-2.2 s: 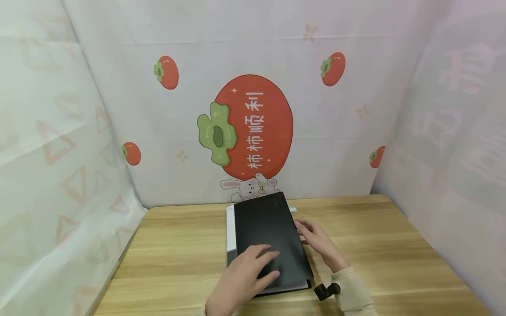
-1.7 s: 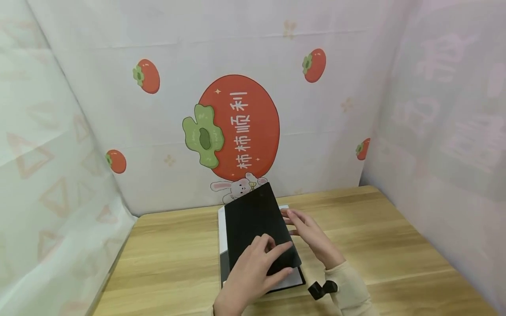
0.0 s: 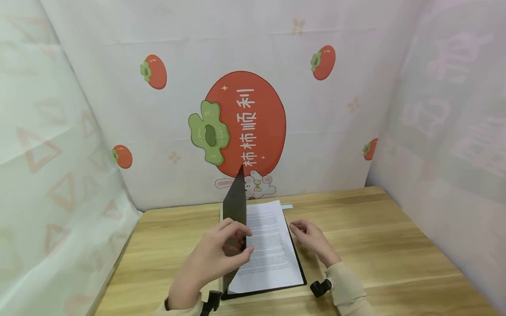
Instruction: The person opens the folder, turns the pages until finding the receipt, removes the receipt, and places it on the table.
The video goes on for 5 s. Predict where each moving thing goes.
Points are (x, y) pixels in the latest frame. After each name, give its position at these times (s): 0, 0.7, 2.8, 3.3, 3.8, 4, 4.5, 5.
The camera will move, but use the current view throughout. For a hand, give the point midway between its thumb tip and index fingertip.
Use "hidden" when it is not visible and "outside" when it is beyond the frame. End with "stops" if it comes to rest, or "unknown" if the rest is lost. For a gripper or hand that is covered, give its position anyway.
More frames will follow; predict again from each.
black folder: (236, 219) (207, 243) hidden (200, 242) (196, 239) stops
printed white page: (267, 246) (267, 246) (261, 238) (261, 238) (260, 238) (259, 238) (259, 237) (262, 228)
left hand: (250, 247) (177, 248) unknown
right hand: (291, 227) (289, 232) (287, 230) (287, 228) (285, 228) (284, 226) (277, 227) (270, 230)

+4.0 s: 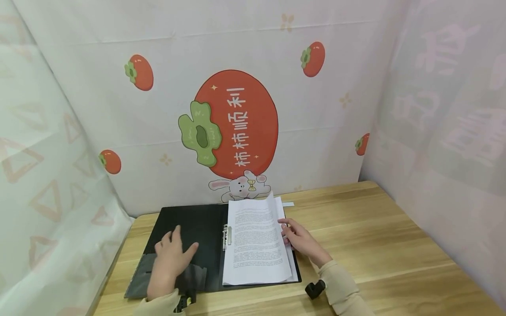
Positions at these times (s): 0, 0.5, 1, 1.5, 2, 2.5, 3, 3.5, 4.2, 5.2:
printed white page: (255, 240) (255, 239) (258, 230) (260, 231) (253, 232) (247, 234) (236, 232) (226, 233) (208, 238) (205, 243)
printed white page: (290, 263) (290, 263) (290, 263) (290, 263) (290, 263) (290, 263) (290, 263) (290, 263) (290, 263) (258, 241)
left hand: (185, 237) (250, 230) (264, 236) (264, 238) (259, 247) (244, 246) (229, 243) (212, 244) (187, 252) (180, 261)
right hand: (281, 225) (273, 226) (266, 230) (265, 232) (261, 236) (269, 236) (284, 231) (286, 233) (286, 231) (281, 227)

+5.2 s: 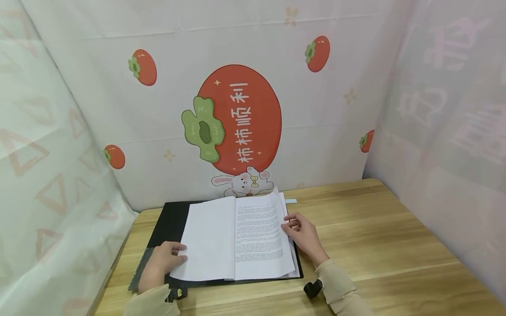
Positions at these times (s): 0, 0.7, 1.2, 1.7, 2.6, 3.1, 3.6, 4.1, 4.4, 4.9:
printed white page: (208, 239) (208, 241) (207, 241) (209, 239) (217, 232) stops
printed white page: (260, 236) (260, 237) (257, 237) (260, 236) (259, 233) (258, 225) (261, 226) (258, 228) (261, 225) (263, 225)
right hand: (284, 224) (286, 226) (288, 226) (288, 225) (285, 224) (279, 223) (273, 224) stops

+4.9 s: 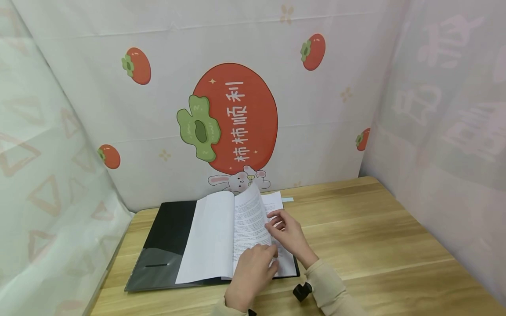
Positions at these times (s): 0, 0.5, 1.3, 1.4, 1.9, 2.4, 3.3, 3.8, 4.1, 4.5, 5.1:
printed white page: (251, 227) (252, 227) (244, 232) (241, 231) (230, 232) (221, 233) (210, 238) (207, 240) (207, 241) (207, 240) (212, 238)
printed white page: (273, 205) (273, 205) (273, 205) (273, 205) (273, 205) (262, 237) stops
left hand: (276, 263) (267, 259) (230, 249) (226, 249) (212, 253) (204, 261) (188, 269) (180, 271) stops
right hand: (267, 223) (275, 219) (286, 227) stops

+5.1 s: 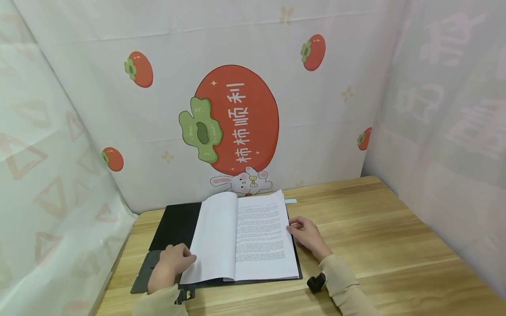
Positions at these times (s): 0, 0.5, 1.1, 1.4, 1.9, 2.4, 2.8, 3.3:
printed white page: (262, 236) (262, 237) (262, 229) (259, 229) (257, 230) (256, 229) stops
right hand: (289, 226) (289, 227) (284, 228) (279, 228) (275, 227) (274, 225) (274, 222) (284, 225)

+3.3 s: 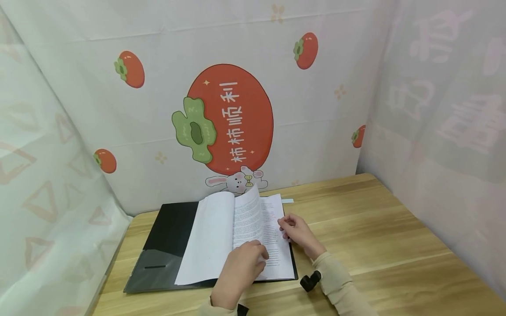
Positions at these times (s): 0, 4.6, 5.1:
printed white page: (248, 226) (209, 239) (211, 233)
left hand: (264, 265) (190, 261) (206, 251)

